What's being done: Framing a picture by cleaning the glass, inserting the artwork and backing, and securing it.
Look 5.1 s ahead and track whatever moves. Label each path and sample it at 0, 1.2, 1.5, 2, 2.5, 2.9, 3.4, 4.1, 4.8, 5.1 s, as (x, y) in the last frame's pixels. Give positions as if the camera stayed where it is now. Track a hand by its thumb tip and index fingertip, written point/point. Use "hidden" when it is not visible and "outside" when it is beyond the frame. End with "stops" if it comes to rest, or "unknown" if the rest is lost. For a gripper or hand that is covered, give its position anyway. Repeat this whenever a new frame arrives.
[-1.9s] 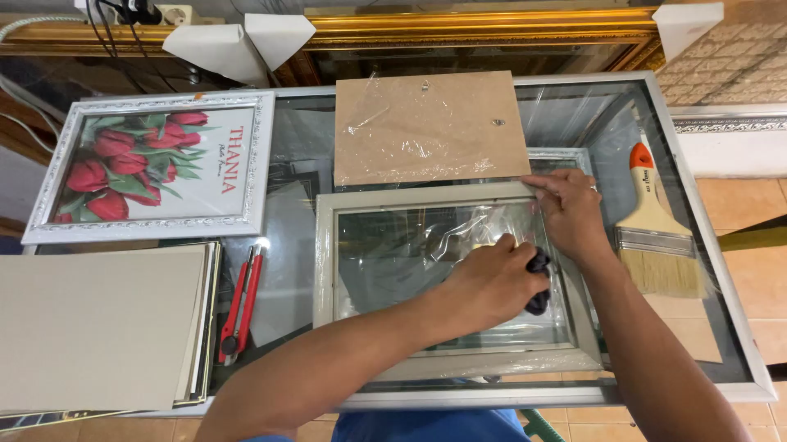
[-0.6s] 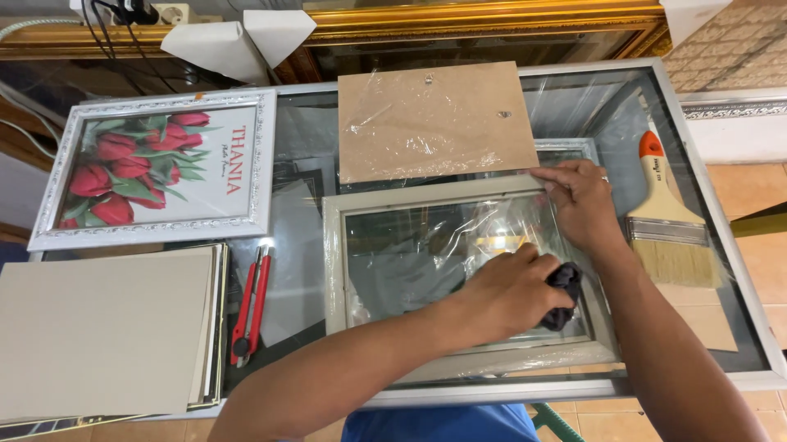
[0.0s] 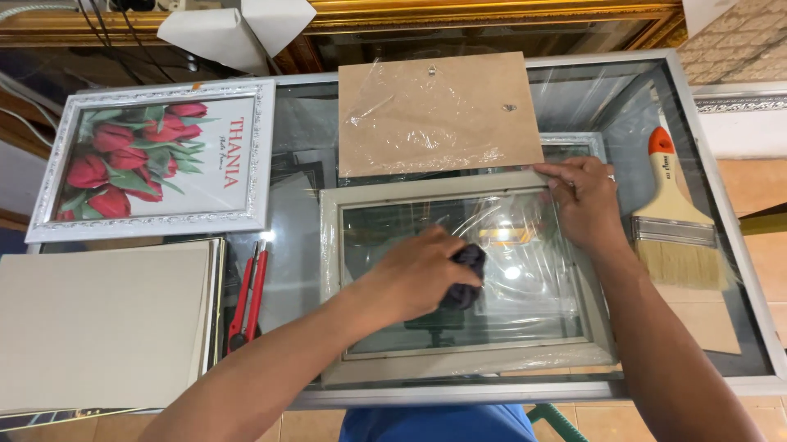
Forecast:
dark navy cleaning cloth: (465, 276) (543, 239) (484, 229) (454, 213) (541, 204) (549, 204) (521, 225) (484, 232) (351, 224) (387, 305)
left hand: (438, 281)/(471, 286) (518, 250)/(542, 249) (479, 251)/(484, 225) (457, 225)/(432, 213) (537, 192)/(521, 167) (507, 210)/(511, 196) (328, 189)/(325, 191) (337, 187)/(336, 191) stops
right hand: (551, 187)/(537, 169) (555, 186)/(540, 166) (552, 188)/(536, 169) (551, 190)/(535, 171) (585, 167)/(572, 150) (535, 207)/(547, 162) (520, 236)/(518, 204) (480, 242)/(483, 213) (355, 230)/(353, 204) (395, 322)/(384, 294)

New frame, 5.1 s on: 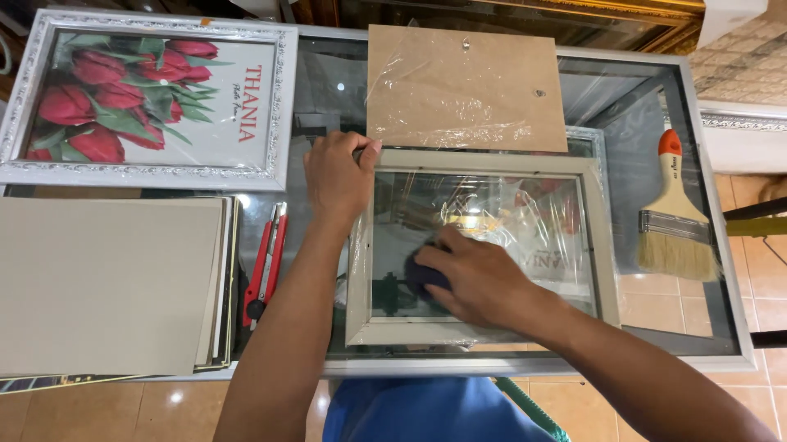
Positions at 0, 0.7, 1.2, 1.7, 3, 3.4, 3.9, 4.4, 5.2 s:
dark navy cleaning cloth: (425, 274) (383, 272) (569, 266) (398, 236) (555, 230) (386, 194) (389, 234) (536, 203) (498, 280)
right hand: (434, 291)/(422, 263) (392, 289)/(375, 265) (570, 287)/(561, 257) (396, 256)/(398, 224) (549, 245)/(549, 217) (384, 202)/(383, 179) (388, 240)/(392, 217) (534, 208)/(538, 186) (499, 302)/(491, 278)

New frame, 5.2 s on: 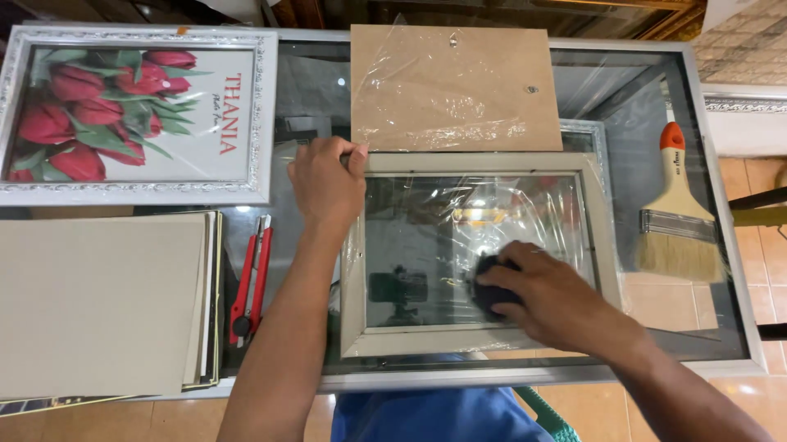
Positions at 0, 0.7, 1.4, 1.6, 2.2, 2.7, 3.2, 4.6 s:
dark navy cleaning cloth: (496, 286) (573, 260) (460, 240) (560, 239) (426, 225) (417, 218) (389, 301) (400, 275)
right hand: (497, 309)/(488, 285) (571, 283)/(560, 252) (471, 261)/(461, 228) (568, 262)/(562, 228) (429, 242)/(427, 213) (419, 227)/(411, 203) (397, 325)/(380, 296) (408, 297)/(391, 281)

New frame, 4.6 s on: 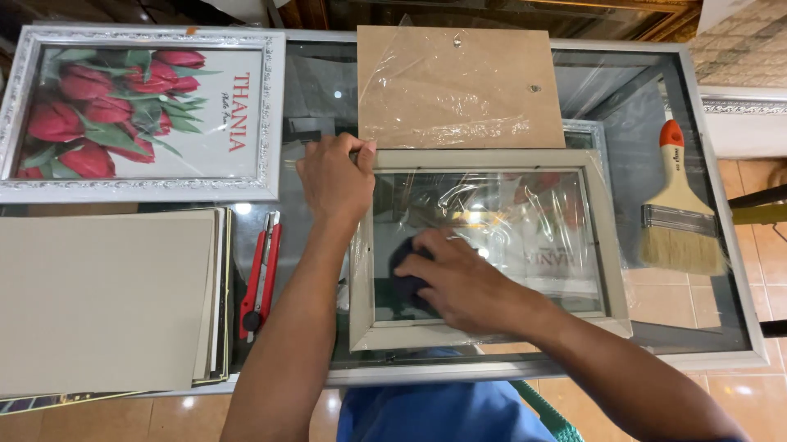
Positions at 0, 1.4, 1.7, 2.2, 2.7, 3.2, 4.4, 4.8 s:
dark navy cleaning cloth: (412, 271) (508, 239) (387, 230) (537, 210) (394, 228) (499, 206) (377, 224) (558, 223)
right hand: (420, 293)/(403, 276) (510, 259)/(502, 232) (391, 237)/(388, 213) (526, 220)/(534, 192) (393, 242)/(394, 210) (504, 226)/(497, 186) (390, 235)/(382, 202) (567, 244)/(556, 207)

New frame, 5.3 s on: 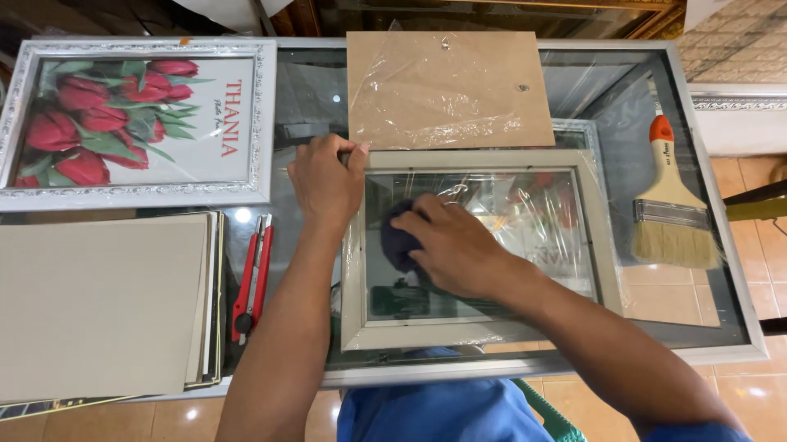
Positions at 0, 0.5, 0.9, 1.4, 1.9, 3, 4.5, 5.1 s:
dark navy cleaning cloth: (401, 237) (465, 248) (472, 277) (409, 248) (548, 215) (519, 202) (506, 256) (492, 246)
left hand: (365, 150)/(355, 154) (357, 148)/(348, 154) (364, 150)/(351, 156) (365, 150)/(353, 155) (361, 151)/(350, 157) (360, 149)/(351, 157) (489, 254)/(492, 245) (494, 249)/(477, 222)
right hand: (415, 255)/(402, 226) (474, 266)/(460, 236) (488, 300)/(468, 270) (406, 263)/(406, 230) (544, 226)/(558, 199) (518, 221)/(508, 188) (512, 293)/(501, 221) (492, 280)/(488, 225)

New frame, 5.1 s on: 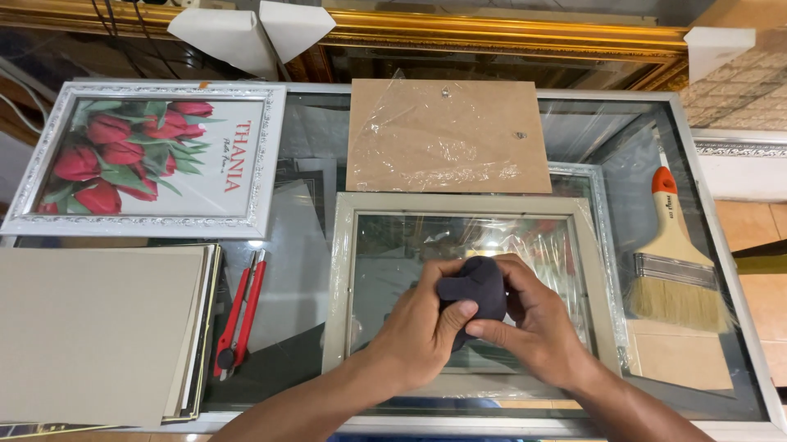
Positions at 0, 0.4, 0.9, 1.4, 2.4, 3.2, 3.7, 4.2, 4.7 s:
dark navy cleaning cloth: (473, 296) (462, 297) (368, 224) (497, 216) (456, 259) (387, 281) (584, 246) (407, 288) (397, 266)
left hand: (470, 301)/(460, 270) (470, 287)/(460, 269) (363, 210)/(342, 202) (496, 208)/(476, 212) (454, 241)/(438, 245) (380, 249)/(358, 251) (589, 261)/(552, 221) (402, 289)/(393, 248) (393, 269)/(379, 234)
right hand: (473, 331)/(472, 272) (471, 321)/(470, 290) (553, 217)/(578, 189) (587, 209)/(589, 193) (567, 207)/(568, 194) (575, 204)/(579, 189) stops

